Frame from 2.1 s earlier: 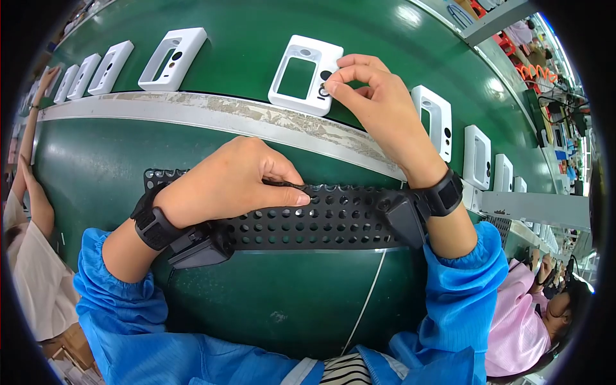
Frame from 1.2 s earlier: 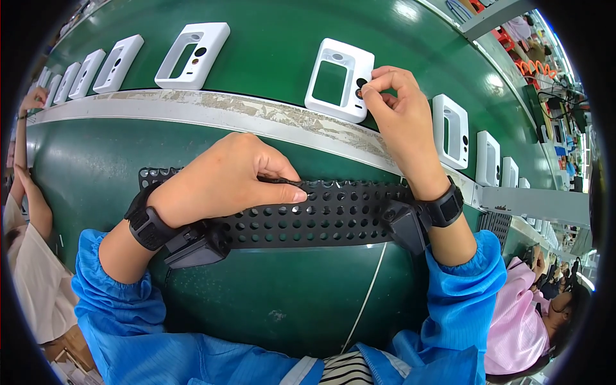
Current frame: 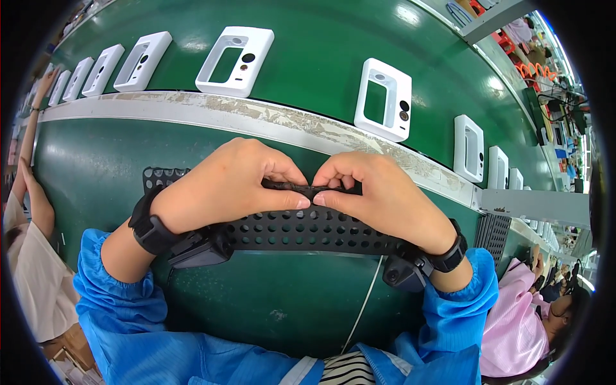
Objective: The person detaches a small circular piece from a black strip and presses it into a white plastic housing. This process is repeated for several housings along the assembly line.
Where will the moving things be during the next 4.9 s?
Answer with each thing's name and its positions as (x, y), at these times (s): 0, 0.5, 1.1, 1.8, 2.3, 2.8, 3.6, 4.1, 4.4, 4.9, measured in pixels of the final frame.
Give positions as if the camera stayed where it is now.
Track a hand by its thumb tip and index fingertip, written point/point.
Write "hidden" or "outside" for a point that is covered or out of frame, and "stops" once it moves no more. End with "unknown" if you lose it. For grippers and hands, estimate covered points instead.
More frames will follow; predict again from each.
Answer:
black perforated strip: (287, 218) (293, 207) (293, 208) (314, 220) (315, 219) (317, 221) (319, 219) (317, 217) (316, 216) (312, 213)
left hand: (300, 206)/(297, 190) (290, 200)/(286, 181) (296, 195)/(294, 181) (319, 207)/(314, 191) stops
right hand: (320, 202)/(321, 184) (329, 193)/(332, 183) (332, 177)/(328, 171) (349, 188)/(350, 183) (348, 189)/(350, 189) (352, 192)/(351, 191) (352, 191)/(355, 185) (352, 193)/(355, 186) (354, 190)/(358, 183) (362, 188)/(365, 183)

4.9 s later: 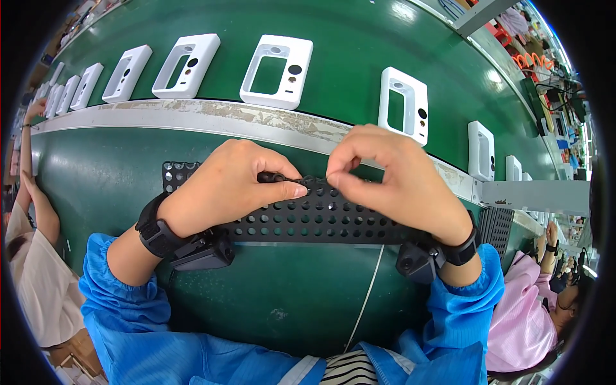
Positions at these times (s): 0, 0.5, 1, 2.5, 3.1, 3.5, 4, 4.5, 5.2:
black perforated strip: (294, 209) (292, 210) (258, 204) (284, 208) (286, 206) (286, 210) stops
small black ring: (328, 179) (319, 91) (310, 83) (386, 105) stops
left hand: (296, 194)/(292, 187) (298, 195)/(293, 188) (266, 187)/(264, 183) (293, 192)/(286, 187) (285, 188)/(280, 170) (278, 199)/(276, 182) (281, 200)/(279, 187) stops
right hand: (340, 178)/(344, 173) (327, 88)/(329, 87) (313, 77)/(317, 79) (402, 99)/(399, 80) (325, 196)/(324, 178) (320, 200)/(323, 189) (307, 197)/(303, 181) (324, 186)/(322, 176) (324, 187)/(326, 180)

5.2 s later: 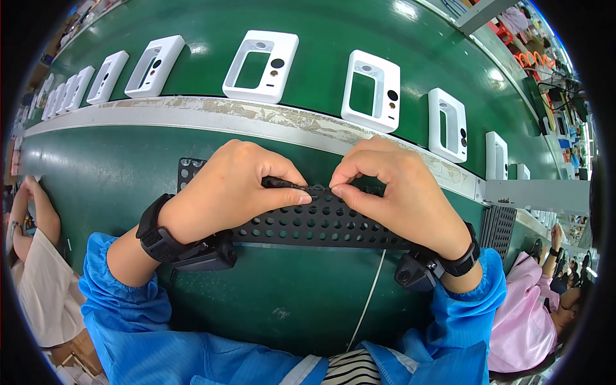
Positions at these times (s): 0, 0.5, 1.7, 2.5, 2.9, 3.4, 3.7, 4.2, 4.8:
black perforated strip: (308, 214) (309, 214) (304, 215) (311, 214) (314, 215) (326, 218) (329, 220) (314, 217) (315, 218)
small black ring: (329, 189) (337, 175) (345, 91) (378, 100) (393, 108) (416, 117) (426, 122) (430, 127) (430, 127)
left hand: (301, 200)/(298, 190) (300, 200)/(299, 190) (300, 201)/(295, 191) (307, 202)/(302, 192) (306, 200)/(302, 192) (318, 205)/(313, 197) (322, 209)/(316, 199) (305, 202)/(300, 194) (303, 201)/(303, 181)
right hand: (342, 190)/(344, 184) (346, 180)/(347, 176) (349, 85)/(351, 84) (382, 94)/(382, 95) (397, 102)/(394, 102) (418, 110)/(418, 109) (426, 115)/(426, 115) (453, 103)/(461, 86) (345, 209)/(344, 197)

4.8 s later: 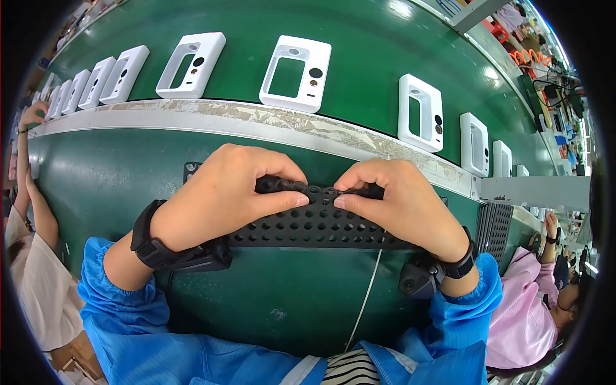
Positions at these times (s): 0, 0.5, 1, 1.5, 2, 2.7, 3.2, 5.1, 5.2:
small black ring: hidden hidden hidden (326, 189) (348, 167) (358, 167) (328, 90) (399, 113) (399, 113)
left hand: (300, 197)/(300, 177) (301, 204)/(300, 193) stops

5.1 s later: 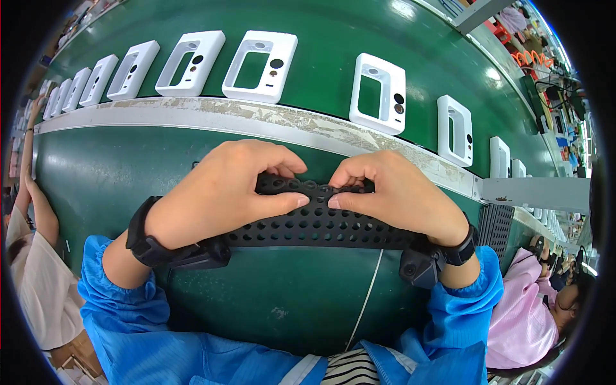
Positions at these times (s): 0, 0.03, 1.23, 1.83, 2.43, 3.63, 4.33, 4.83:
small black ring: hidden hidden hidden hidden hidden (331, 92) (357, 97) (370, 102)
left hand: (298, 202)/(299, 178) (296, 200)/(297, 174) (289, 198)/(283, 177) (292, 186)/(284, 178) (292, 184)/(283, 178) (290, 187)/(285, 183) unknown
right hand: (334, 203)/(335, 190) (334, 202)/(335, 190) (341, 193)/(345, 184) (342, 186)/(344, 174) (338, 172)/(339, 165) (333, 86)/(336, 87) (359, 93)/(360, 90) (356, 129)/(354, 104)

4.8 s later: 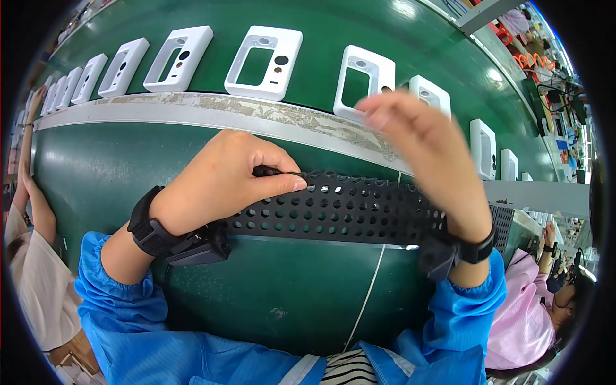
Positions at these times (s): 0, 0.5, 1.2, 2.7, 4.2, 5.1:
small black ring: (383, 101) (402, 111) (402, 111) (402, 111) hidden hidden
small black ring: hidden hidden hidden (332, 176) (348, 87) (385, 100)
right hand: (370, 130)/(368, 103) (333, 184)/(331, 169) (342, 174)/(342, 167) (343, 176)/(346, 168) (352, 82)/(353, 81) (389, 92)/(389, 88)

